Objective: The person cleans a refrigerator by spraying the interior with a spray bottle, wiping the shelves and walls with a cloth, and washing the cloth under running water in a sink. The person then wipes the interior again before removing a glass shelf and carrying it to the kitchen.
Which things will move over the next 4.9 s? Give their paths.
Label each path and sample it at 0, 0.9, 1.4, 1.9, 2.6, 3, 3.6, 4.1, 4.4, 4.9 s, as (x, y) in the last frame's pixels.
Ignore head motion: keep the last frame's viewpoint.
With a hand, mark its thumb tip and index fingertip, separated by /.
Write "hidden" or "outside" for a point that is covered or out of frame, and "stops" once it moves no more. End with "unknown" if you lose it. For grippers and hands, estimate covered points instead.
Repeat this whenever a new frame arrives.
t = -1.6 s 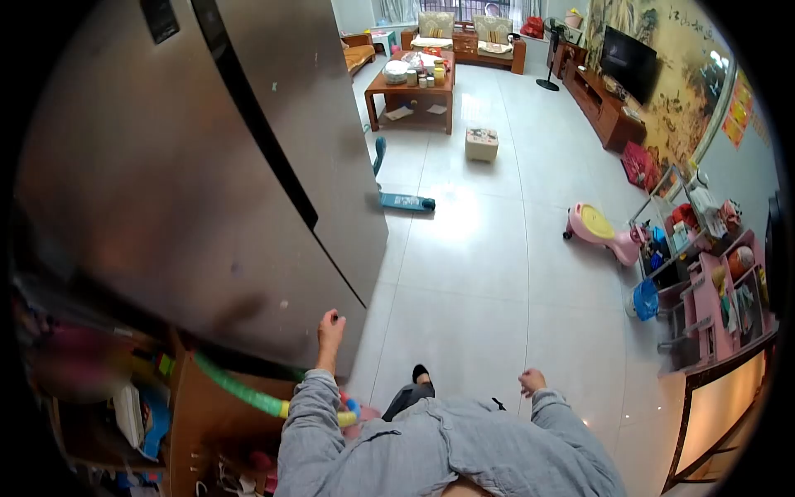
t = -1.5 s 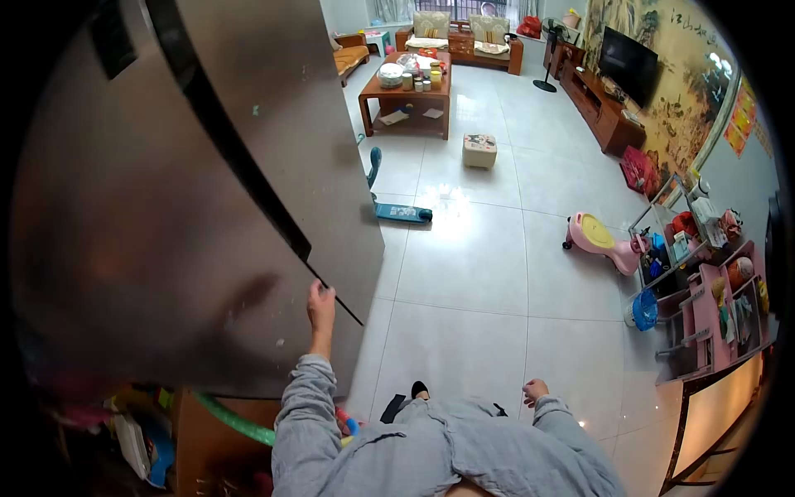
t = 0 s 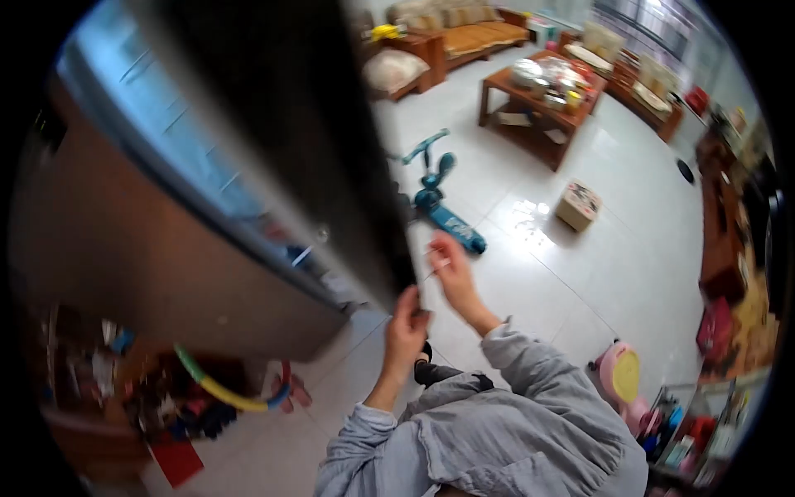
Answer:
steel refrigerator door with storage bins: (304, 149) (434, 108) (327, 62) stops
white spray bottle: hidden (320, 188) (320, 188) (318, 186) (326, 187) (270, 174) (263, 174) (291, 152) (313, 138) (297, 158)
purple patterned cloth: hidden (304, 231) (304, 231) (302, 229) (297, 230) (281, 252) (278, 252) (278, 253) (276, 248) (282, 242)
left hand: (422, 312)/(411, 291) (364, 292)/(360, 285) (335, 263)/(332, 259) (310, 237)/(302, 230) (300, 227)/(298, 227) (282, 248)/(279, 247) (278, 247)/(276, 247) (276, 247)/(274, 247) (276, 242)/(274, 242) (283, 237)/(280, 235)
right hand: (430, 258)/(433, 237) (573, 182)/(572, 179) (471, 284)/(470, 287) (311, 190)/(321, 170) (311, 178)/(314, 165) (248, 157)/(253, 154) (240, 155)/(244, 154) (272, 130)/(276, 129) (297, 113)/(299, 112) (271, 141)/(276, 135)

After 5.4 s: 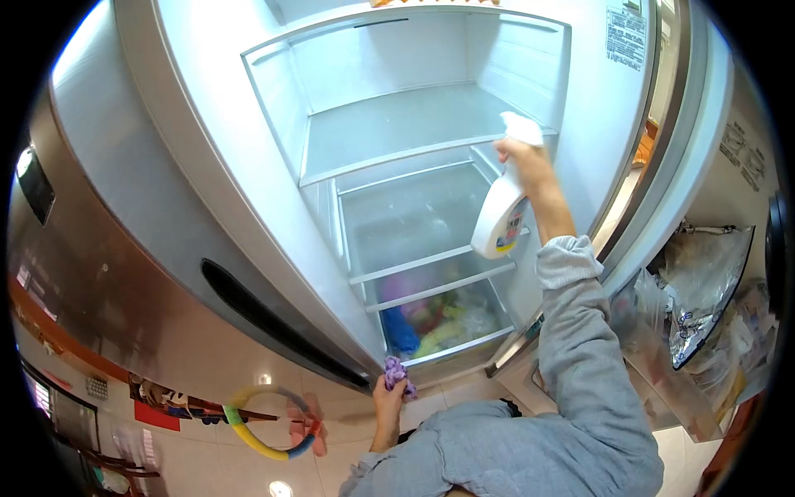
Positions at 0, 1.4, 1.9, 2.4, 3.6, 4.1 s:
white spray bottle: (504, 199) (433, 111) (437, 81) (493, 315) (459, 379) (476, 368)
purple patterned cloth: (396, 374) (394, 382) (386, 389) (396, 392) (404, 408) (402, 359)
left hand: (405, 379)/(400, 376) (399, 384)/(394, 380) (393, 391)/(388, 386) (403, 395)/(399, 393) (410, 411)/(406, 406) (410, 369)/(404, 365)
right hand: (496, 148)/(499, 150) (396, 47)/(393, 41) (422, 6)/(413, 1) (488, 289)/(491, 259) (443, 361)/(448, 350) (467, 346)/(470, 338)

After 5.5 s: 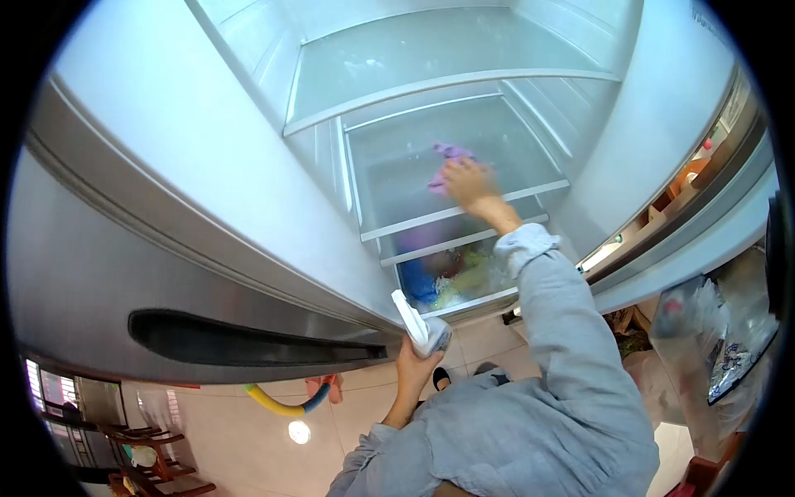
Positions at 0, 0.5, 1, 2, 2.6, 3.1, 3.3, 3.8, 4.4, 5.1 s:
white spray bottle: (425, 329) (426, 301) (439, 338) outside outside outside outside outside outside hidden
purple patterned cloth: (451, 165) (447, 130) (469, 161) (272, 426) (199, 472) (173, 458) (159, 456) (153, 460) (145, 479) outside
left hand: (442, 352)/(420, 329) (440, 320)/(420, 304) (447, 365)/(424, 341) outside outside outside outside outside outside (169, 486)/(169, 480)
right hand: (449, 184)/(449, 173) (425, 156)/(428, 144) (472, 176)/(466, 169) (267, 422)/(262, 419) (194, 468)/(193, 467) (169, 455)/(168, 454) (156, 454)/(156, 453) (151, 459)/(151, 457) (142, 477)/(144, 475) outside

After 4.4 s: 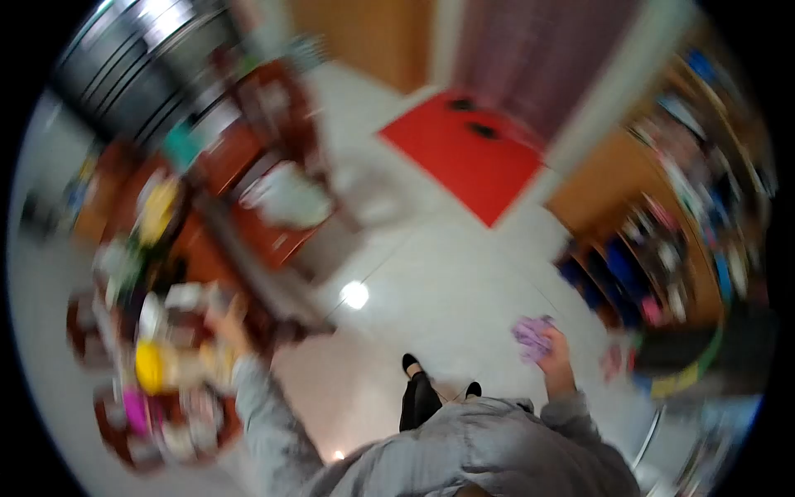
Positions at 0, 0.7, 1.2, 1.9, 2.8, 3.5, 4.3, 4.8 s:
purple patterned cloth: (533, 337) (628, 433) (659, 457) (673, 475) hidden hidden hidden hidden
left hand: (232, 294)/(214, 296) (578, 387)/(578, 373) (663, 452)/(663, 449) (683, 467)/(682, 467) unknown
right hand: (542, 330)/(529, 320) (632, 432)/(635, 424) (663, 458)/(665, 452) (668, 482)/(669, 479) unknown

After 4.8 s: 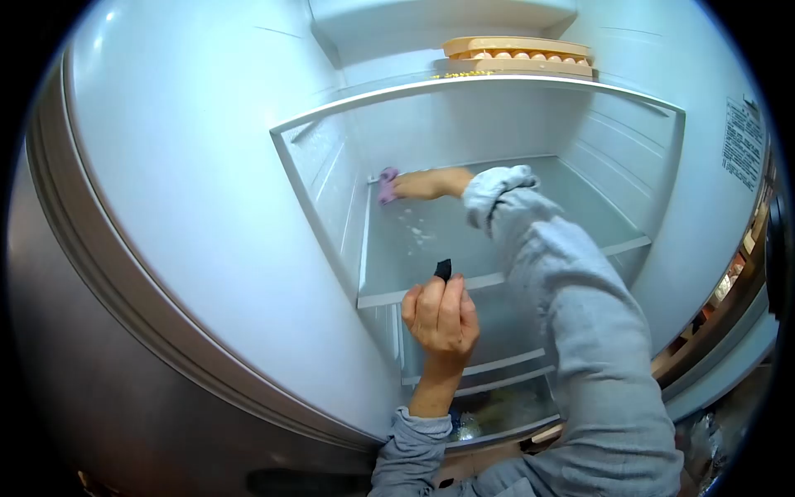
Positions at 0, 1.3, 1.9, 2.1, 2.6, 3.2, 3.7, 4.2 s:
purple patterned cloth: (388, 185) (436, 258) (575, 191) (557, 147) (555, 170) (566, 237) (575, 70) (570, 65)
left hand: (456, 290)/(457, 278) (407, 294)/(399, 281) (458, 268)/(458, 259) (454, 267)/(459, 260) (452, 267)/(457, 261) (455, 269)/(454, 260) (430, 63)/(400, 42) (400, 55)/(384, 41)
right hand: (397, 192)/(392, 193) (474, 276)/(460, 267) (580, 188)/(581, 193) (562, 149)/(560, 150) (560, 184)/(561, 176) (601, 226)/(585, 215) (577, 59)/(574, 62) (566, 57)/(570, 76)

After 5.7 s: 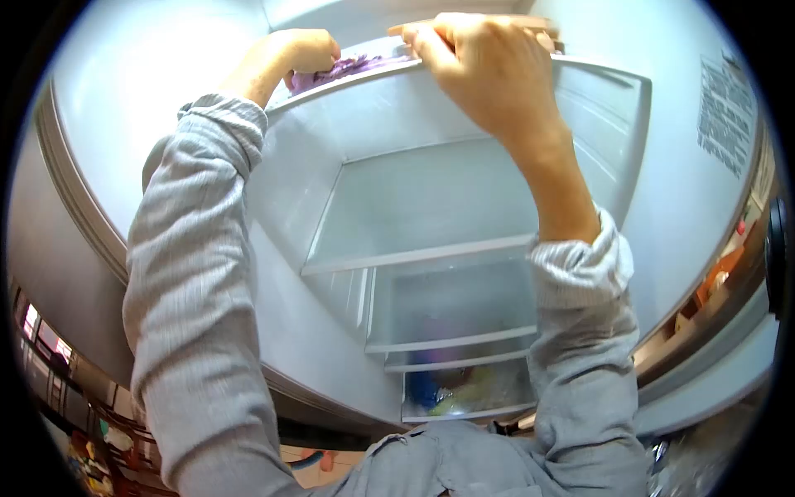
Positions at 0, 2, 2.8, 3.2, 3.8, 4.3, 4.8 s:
purple patterned cloth: (335, 71) (474, 42) (358, 53) (309, 66) (551, 56) (393, 56) (397, 64)
left hand: (326, 61)/(333, 71) (504, 48)/(493, 51) (435, 44)/(428, 57) (304, 75)/(294, 85) (513, 31)/(502, 42) (355, 57)/(351, 59) (250, 93)/(259, 91)
right hand: (420, 34)/(438, 42) (596, 60)/(593, 64) (594, 49)/(595, 64) (596, 49)/(595, 59) (593, 42)/(596, 59) (573, 33)/(577, 42) (375, 63)/(377, 63)

